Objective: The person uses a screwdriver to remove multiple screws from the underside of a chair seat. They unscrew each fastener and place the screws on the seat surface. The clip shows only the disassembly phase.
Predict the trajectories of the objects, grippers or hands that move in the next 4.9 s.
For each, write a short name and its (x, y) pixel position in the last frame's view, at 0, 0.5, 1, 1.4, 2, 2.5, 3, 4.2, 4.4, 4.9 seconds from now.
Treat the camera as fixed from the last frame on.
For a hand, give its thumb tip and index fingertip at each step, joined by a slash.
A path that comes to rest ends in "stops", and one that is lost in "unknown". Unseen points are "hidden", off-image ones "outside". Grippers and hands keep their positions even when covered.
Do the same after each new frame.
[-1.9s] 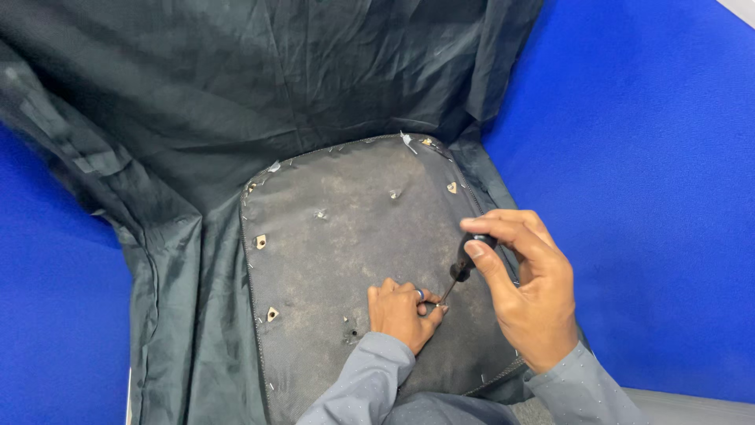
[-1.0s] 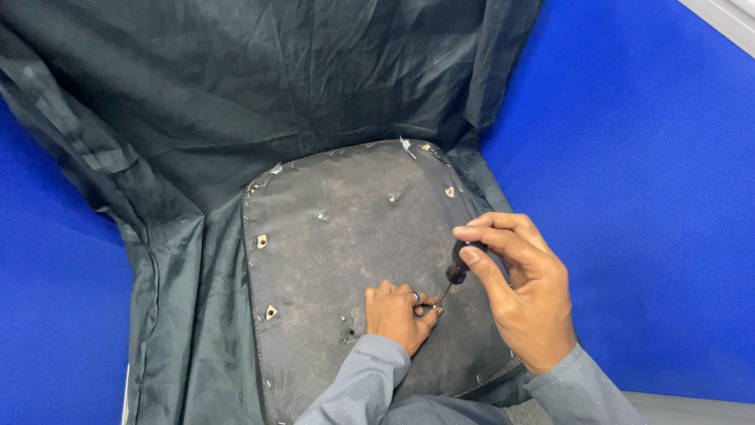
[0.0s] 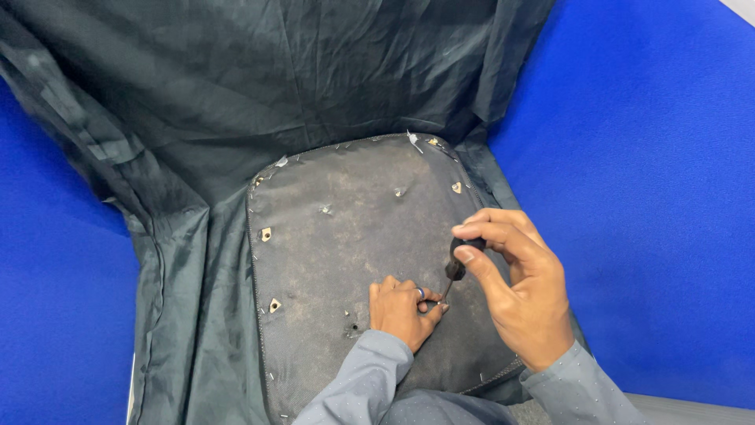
right hand: (463, 255)/(460, 234) (463, 253)/(468, 224) (461, 253)/(466, 224) (466, 245)/(473, 218) (476, 250)/(478, 224) (477, 249)/(473, 220) (473, 246)/(472, 215) (478, 253)/(481, 224) (469, 250)/(476, 231) (463, 250)/(466, 227)

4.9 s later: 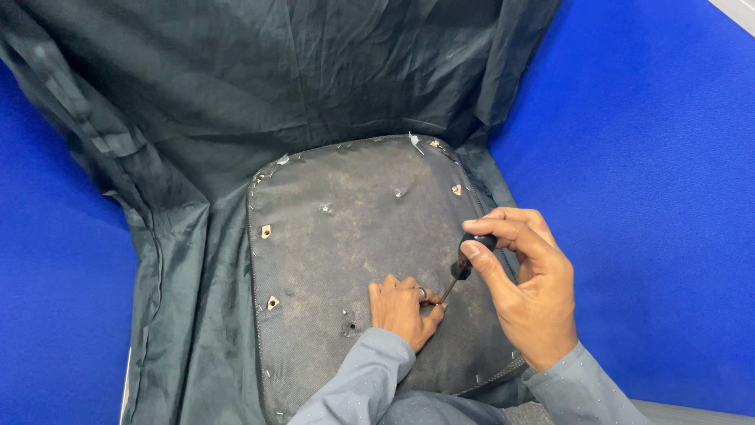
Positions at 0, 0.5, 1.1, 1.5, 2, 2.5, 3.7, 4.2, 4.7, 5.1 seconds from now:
right hand: (466, 250)/(470, 227) (460, 253)/(464, 230) (458, 251)/(463, 231) (455, 260)/(465, 236) (458, 254)/(468, 229) (463, 251)/(473, 237) (483, 246)/(475, 224) (490, 253)/(482, 229) (497, 248)/(484, 225) (477, 253)/(471, 229)

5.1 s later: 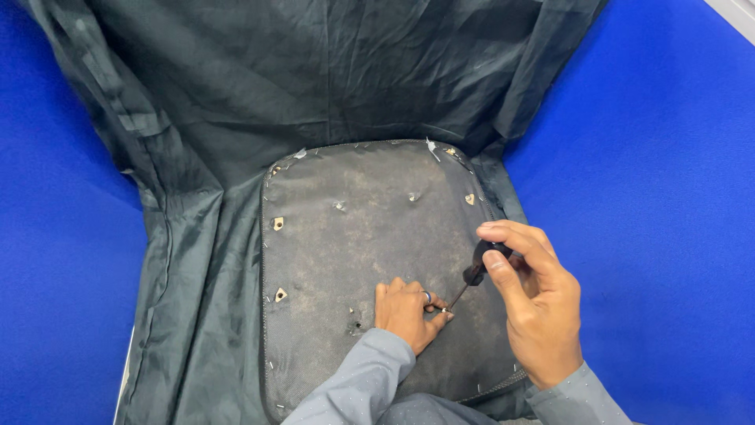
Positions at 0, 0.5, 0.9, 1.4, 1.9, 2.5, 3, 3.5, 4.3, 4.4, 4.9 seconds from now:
black-handled screwdriver: (475, 273) (475, 271) (472, 274) (470, 277) (472, 274) (476, 273) (478, 275) (474, 274) (461, 278) (460, 276) (468, 274)
right hand: (490, 259)/(485, 234) (490, 255)/(483, 232) (477, 264)/(474, 240) (469, 267)/(472, 246) (475, 257)/(475, 237) (492, 259)/(490, 232) (495, 257)/(490, 242) (482, 264)/(479, 241) (460, 266)/(458, 245) (459, 266)/(458, 246) (480, 265)/(472, 237)

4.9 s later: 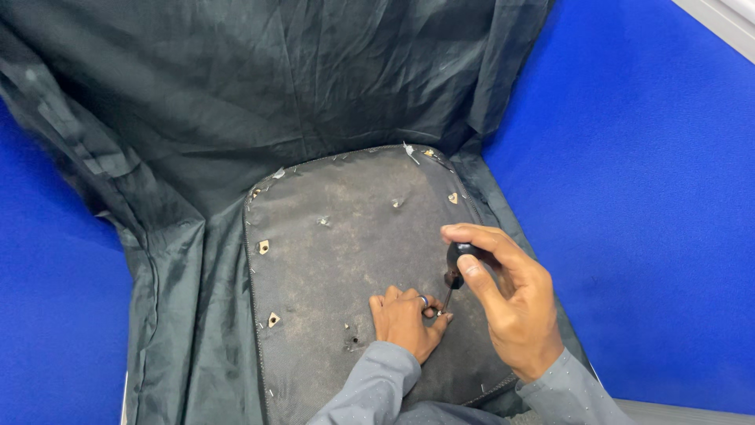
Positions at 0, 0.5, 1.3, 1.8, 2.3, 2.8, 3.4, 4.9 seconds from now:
black-handled screwdriver: (454, 276) (462, 278) (466, 274) (458, 278) (468, 271) (473, 273) (465, 282) (474, 274)
right hand: (465, 266)/(454, 239) (473, 265)/(470, 240) (475, 251)/(473, 229) (465, 267)/(458, 245) (491, 250)/(479, 228) (496, 253)/(486, 230) (471, 266)/(468, 245) (495, 247)/(484, 218)

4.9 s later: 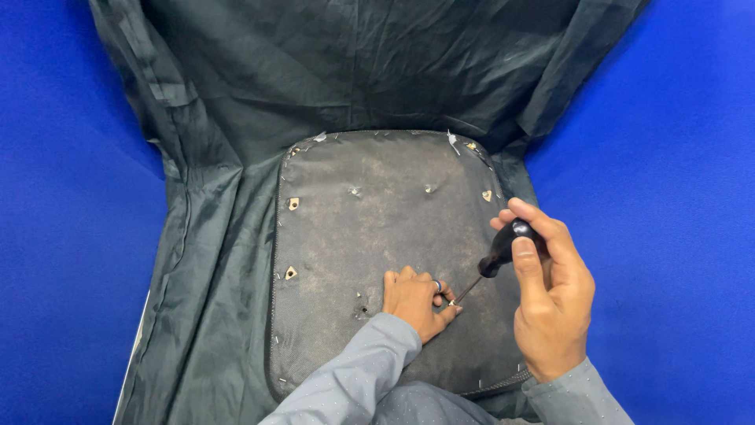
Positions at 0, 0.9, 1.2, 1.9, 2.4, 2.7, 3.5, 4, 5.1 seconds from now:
right hand: (519, 240)/(514, 210) (493, 246)/(501, 222) (518, 245)/(521, 211) (506, 247)/(525, 223) (500, 245)/(514, 224) (518, 238)/(516, 222) (507, 243)/(514, 227) (498, 250)/(507, 229) (487, 250)/(497, 235)

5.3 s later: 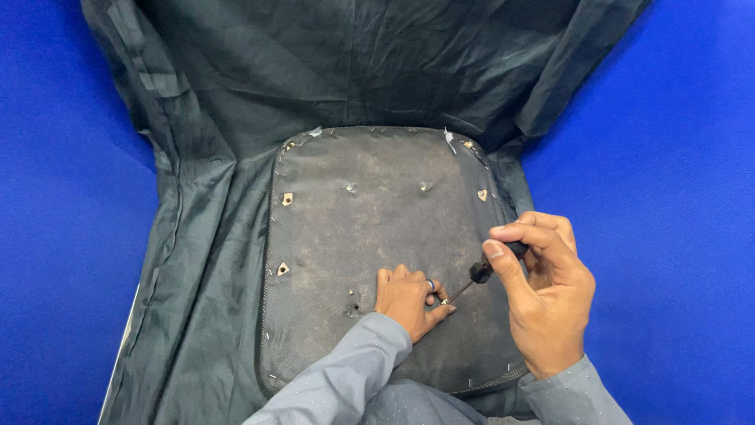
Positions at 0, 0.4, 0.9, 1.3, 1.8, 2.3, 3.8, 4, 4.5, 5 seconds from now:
right hand: (489, 249)/(498, 235) (482, 251)/(489, 236) (491, 247)/(499, 232) (491, 248)/(496, 234) (514, 237)/(523, 220) (506, 241)/(522, 230) (485, 244)/(503, 222) (513, 242)/(517, 210) (531, 243)/(536, 218) (529, 241)/(542, 214)

